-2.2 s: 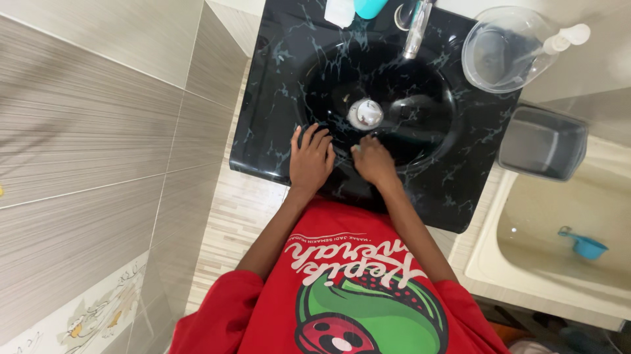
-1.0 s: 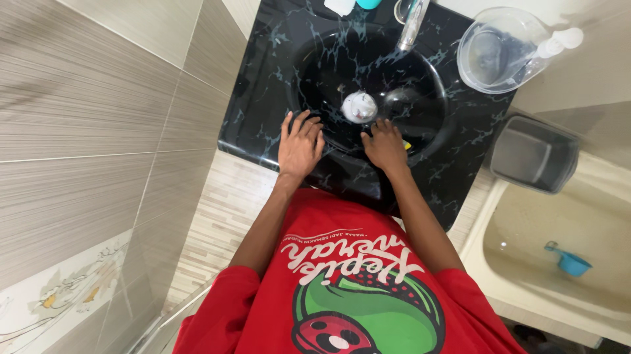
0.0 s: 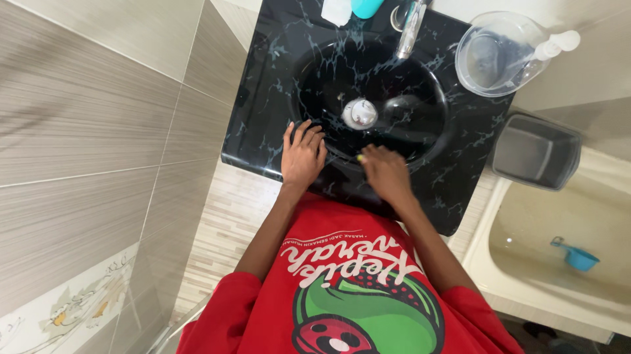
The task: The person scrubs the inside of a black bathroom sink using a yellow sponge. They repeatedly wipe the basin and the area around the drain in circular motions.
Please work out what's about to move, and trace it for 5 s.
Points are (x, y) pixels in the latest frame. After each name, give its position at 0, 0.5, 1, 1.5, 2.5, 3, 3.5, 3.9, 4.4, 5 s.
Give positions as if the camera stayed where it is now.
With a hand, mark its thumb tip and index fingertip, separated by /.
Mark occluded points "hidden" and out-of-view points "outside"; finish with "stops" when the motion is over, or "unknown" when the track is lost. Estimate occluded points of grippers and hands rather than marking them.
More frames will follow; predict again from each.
yellow and green sponge: (362, 157) (394, 165) (397, 151) (375, 146) (319, 133) (367, 159) (340, 133) (366, 155) (398, 162) (403, 112)
left hand: (322, 142)/(322, 134) (323, 144)/(322, 135) (357, 158)/(351, 147) (381, 161)/(379, 142) (319, 133)/(318, 120) (371, 163)/(365, 152) (340, 135)/(334, 125) (362, 154)/(358, 147) (393, 155)/(389, 150) (388, 159)/(384, 151)
right hand: (365, 159)/(366, 150) (354, 159)/(356, 147) (359, 145)/(360, 135) (391, 149)/(392, 131) (386, 151)/(395, 131) (389, 152)/(397, 133) (389, 155)/(391, 134) (390, 167)/(387, 157) (402, 168)/(401, 147) (405, 129)/(398, 111)

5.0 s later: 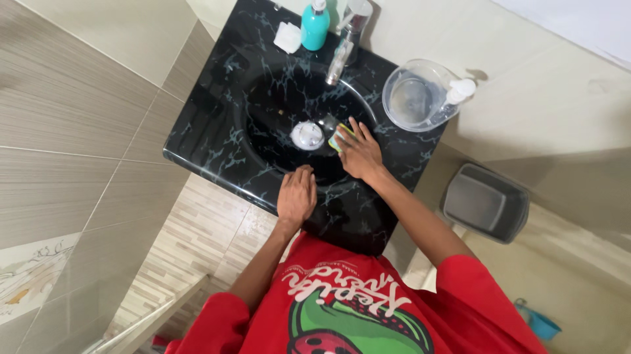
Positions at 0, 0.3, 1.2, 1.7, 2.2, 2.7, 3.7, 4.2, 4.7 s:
yellow and green sponge: (339, 138) (342, 133) (332, 120) (338, 147) (343, 132) (340, 131) (328, 172) (293, 163) (292, 177)
left hand: (314, 177)/(312, 169) (318, 178)/(313, 167) (317, 178)/(312, 170) (320, 177)/(314, 170) (319, 177)/(314, 172) (320, 178)/(315, 172) (337, 178)/(331, 162) (304, 167)/(297, 160) (296, 177)/(293, 170)
right hand: (340, 153)/(336, 136) (342, 160)/(340, 135) (334, 146)/(332, 123) (333, 164)/(339, 158) (345, 156)/(347, 135) (337, 153)/(343, 138) (349, 180)/(349, 166) (343, 182)/(343, 168) (341, 181)/(340, 166)

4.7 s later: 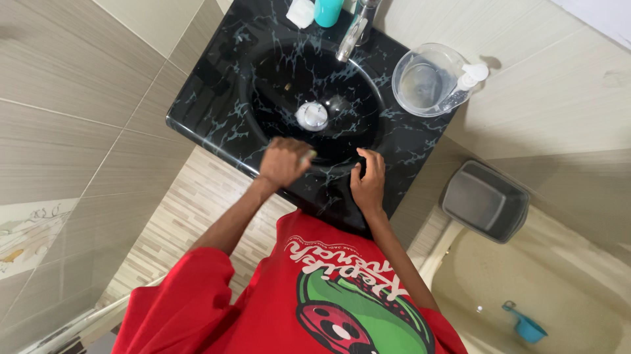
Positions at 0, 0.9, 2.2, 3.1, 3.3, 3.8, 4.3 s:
yellow and green sponge: (308, 156) (302, 154) (330, 160) (289, 143) (281, 140) (274, 141) (295, 141)
left hand: (312, 157)/(309, 150) (306, 153)/(300, 147) (330, 165)/(328, 154) (301, 143)/(297, 135) (314, 133)/(295, 126) (306, 150)/(299, 149) (327, 147)/(315, 143)

